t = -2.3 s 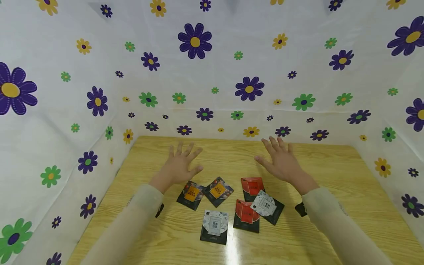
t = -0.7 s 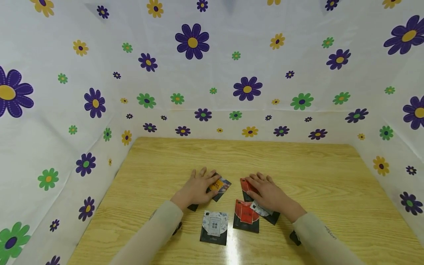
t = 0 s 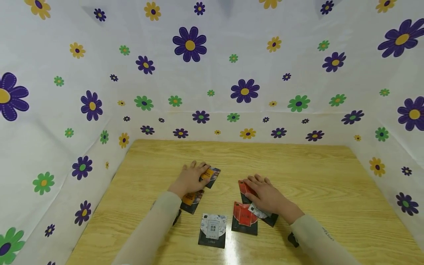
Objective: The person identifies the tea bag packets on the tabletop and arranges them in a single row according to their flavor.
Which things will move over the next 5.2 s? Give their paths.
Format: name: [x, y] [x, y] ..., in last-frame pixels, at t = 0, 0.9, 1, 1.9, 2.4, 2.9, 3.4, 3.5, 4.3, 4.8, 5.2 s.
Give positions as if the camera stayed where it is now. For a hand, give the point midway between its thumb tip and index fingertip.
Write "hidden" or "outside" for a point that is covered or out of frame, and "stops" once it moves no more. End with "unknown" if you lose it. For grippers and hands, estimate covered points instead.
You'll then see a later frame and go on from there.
orange and black tea bag packet: [209, 175] [190, 161] [188, 160] [182, 158] stops
left hand: [212, 170] [193, 157] [190, 156] [183, 153] stops
right hand: [245, 185] [246, 185] [245, 185] [245, 185] [234, 183] [209, 191] [195, 198] [193, 199] [192, 204] [193, 202] [196, 198]

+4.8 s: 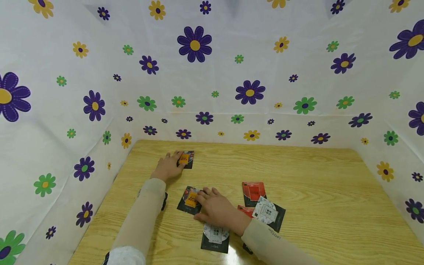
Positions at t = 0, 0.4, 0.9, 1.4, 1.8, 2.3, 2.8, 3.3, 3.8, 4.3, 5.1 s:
orange and black tea bag packet: [191, 200] [193, 198] [196, 194] [198, 190] [199, 187] [202, 180] [203, 175] [203, 172] [203, 168] [204, 164] [204, 162]
right hand: [196, 204] [199, 200] [202, 196] [204, 191] [205, 188] [208, 182] [208, 177] [209, 174] [209, 170] [209, 167] [208, 163]

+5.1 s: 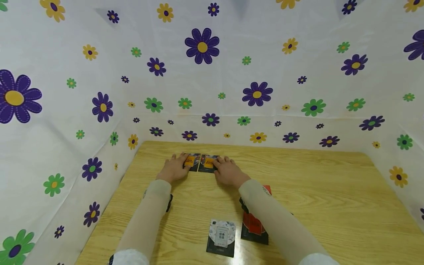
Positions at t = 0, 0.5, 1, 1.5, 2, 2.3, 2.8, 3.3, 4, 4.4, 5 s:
red and black tea bag packet: [261, 197] [261, 197] [261, 197] [261, 197] [261, 197] [261, 197] [261, 197] [261, 197] [260, 196] [262, 195] [251, 183]

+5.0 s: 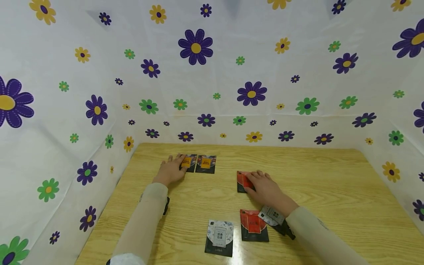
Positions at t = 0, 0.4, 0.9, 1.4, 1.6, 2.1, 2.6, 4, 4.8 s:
red and black tea bag packet: [248, 183] [243, 177] [239, 172] [235, 169] stops
red and black tea bag packet: [254, 225] [254, 225] [254, 225] [254, 225] [254, 225] [254, 225] [254, 225] [252, 217] [255, 197]
right hand: [246, 180] [241, 175] [236, 169] [234, 166] [233, 166] unknown

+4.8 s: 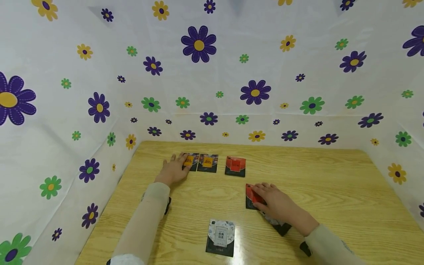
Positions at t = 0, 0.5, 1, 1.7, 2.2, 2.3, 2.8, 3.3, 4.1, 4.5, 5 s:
red and black tea bag packet: [257, 197] [260, 186] [259, 179] [258, 170] stops
white and black tea bag packet: [278, 218] [278, 218] [278, 218] [278, 218] [278, 218] [278, 218] [278, 218] [278, 218] [279, 216] [281, 210] [284, 202]
right hand: [252, 193] [255, 183] [255, 175] [253, 168] [253, 166] [254, 166] [261, 176] [266, 200] [269, 210] [271, 205] [276, 197]

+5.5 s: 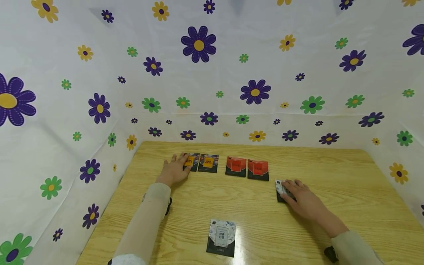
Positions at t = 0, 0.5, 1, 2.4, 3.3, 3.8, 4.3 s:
white and black tea bag packet: [288, 192] [288, 183] [287, 177] [286, 173] stops
right hand: [280, 187] [280, 180] [280, 174] [278, 169] [238, 204] [222, 222] [220, 233]

